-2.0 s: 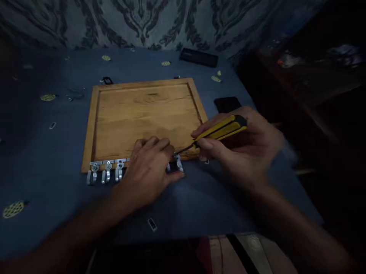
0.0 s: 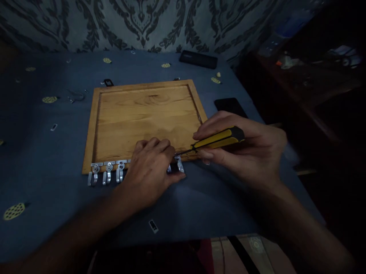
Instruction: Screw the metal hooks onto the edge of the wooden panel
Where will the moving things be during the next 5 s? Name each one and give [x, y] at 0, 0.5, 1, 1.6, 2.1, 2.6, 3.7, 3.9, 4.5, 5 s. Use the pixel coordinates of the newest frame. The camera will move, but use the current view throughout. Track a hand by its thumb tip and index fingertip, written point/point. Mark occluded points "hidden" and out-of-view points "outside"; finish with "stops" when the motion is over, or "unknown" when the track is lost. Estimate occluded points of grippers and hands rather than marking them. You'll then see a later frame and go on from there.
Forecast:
yellow and black screwdriver: [211, 142] [230, 131] [213, 137] [209, 141] [224, 132] [214, 135] [210, 143] [211, 143] [207, 133] [206, 138]
right hand: [190, 151]/[199, 145] [213, 129]/[218, 139] [189, 142]/[203, 143] [188, 150]/[199, 148] [200, 133]/[215, 141] [192, 139]/[206, 144] [191, 150]/[197, 146] [187, 152]/[200, 151] [187, 141]/[206, 143] [184, 146]/[205, 146]

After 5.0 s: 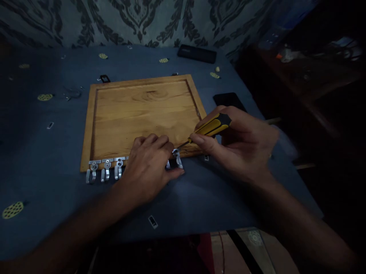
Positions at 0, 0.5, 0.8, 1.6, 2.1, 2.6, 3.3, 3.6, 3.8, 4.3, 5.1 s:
yellow and black screwdriver: [204, 132] [218, 128] [212, 130] [212, 135] [219, 125] [212, 127] [207, 137] [208, 138] [209, 136] [221, 122] [212, 128]
right hand: [182, 140]/[203, 140] [193, 134]/[210, 137] [189, 137]/[207, 141] [190, 141]/[199, 142] [198, 125]/[202, 129] [186, 136]/[197, 133] [188, 150]/[194, 147] [181, 151]/[199, 145] [183, 146]/[204, 147] [193, 127]/[212, 132] [186, 138]/[206, 141]

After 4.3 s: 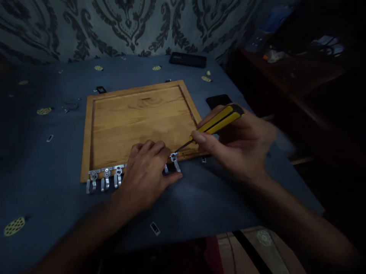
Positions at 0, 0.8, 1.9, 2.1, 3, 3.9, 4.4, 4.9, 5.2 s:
yellow and black screwdriver: [210, 127] [203, 133] [226, 127] [232, 117] [199, 135] [249, 122] [208, 132] [203, 138] [201, 141]
right hand: [186, 133]/[203, 136] [179, 144]/[198, 145] [200, 132]/[202, 125] [204, 120]/[209, 119] [176, 150]/[183, 139] [222, 120]/[216, 125] [188, 135]/[200, 142] [178, 146]/[191, 147] [183, 147]/[181, 134]

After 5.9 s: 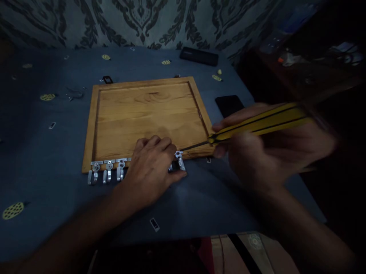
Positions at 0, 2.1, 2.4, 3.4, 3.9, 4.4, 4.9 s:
yellow and black screwdriver: [247, 129] hidden [227, 133] [214, 137] [216, 138] [222, 145] [225, 134]

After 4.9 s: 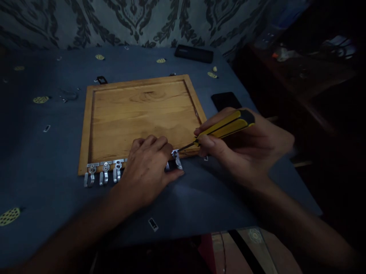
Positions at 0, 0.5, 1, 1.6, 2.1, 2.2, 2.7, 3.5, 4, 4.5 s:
yellow and black screwdriver: [217, 132] [211, 133] [207, 136] [207, 137] [218, 125] [216, 125] [206, 131] stops
right hand: [189, 141]/[198, 137] [184, 144]/[195, 141] [185, 147]/[190, 136] [183, 149]/[197, 151] [201, 124]/[205, 136] [200, 126]/[206, 140] [184, 137]/[197, 144] [185, 138]/[195, 144] [184, 137]/[195, 144] [188, 136]/[198, 146]

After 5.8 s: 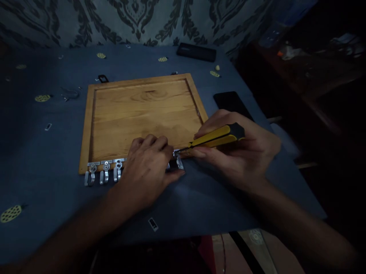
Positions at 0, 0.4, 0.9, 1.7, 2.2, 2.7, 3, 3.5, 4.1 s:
yellow and black screwdriver: [210, 139] [212, 139] [215, 136] [216, 136] [213, 137] [211, 139] [210, 139] [271, 132] [214, 132]
right hand: [182, 148]/[202, 149] [181, 144]/[210, 146] [181, 135]/[211, 146] [183, 140]/[214, 146] [183, 142]/[200, 139] [189, 143]/[195, 144] [189, 144]/[196, 144] [231, 128]/[219, 129] [199, 130]/[198, 135]

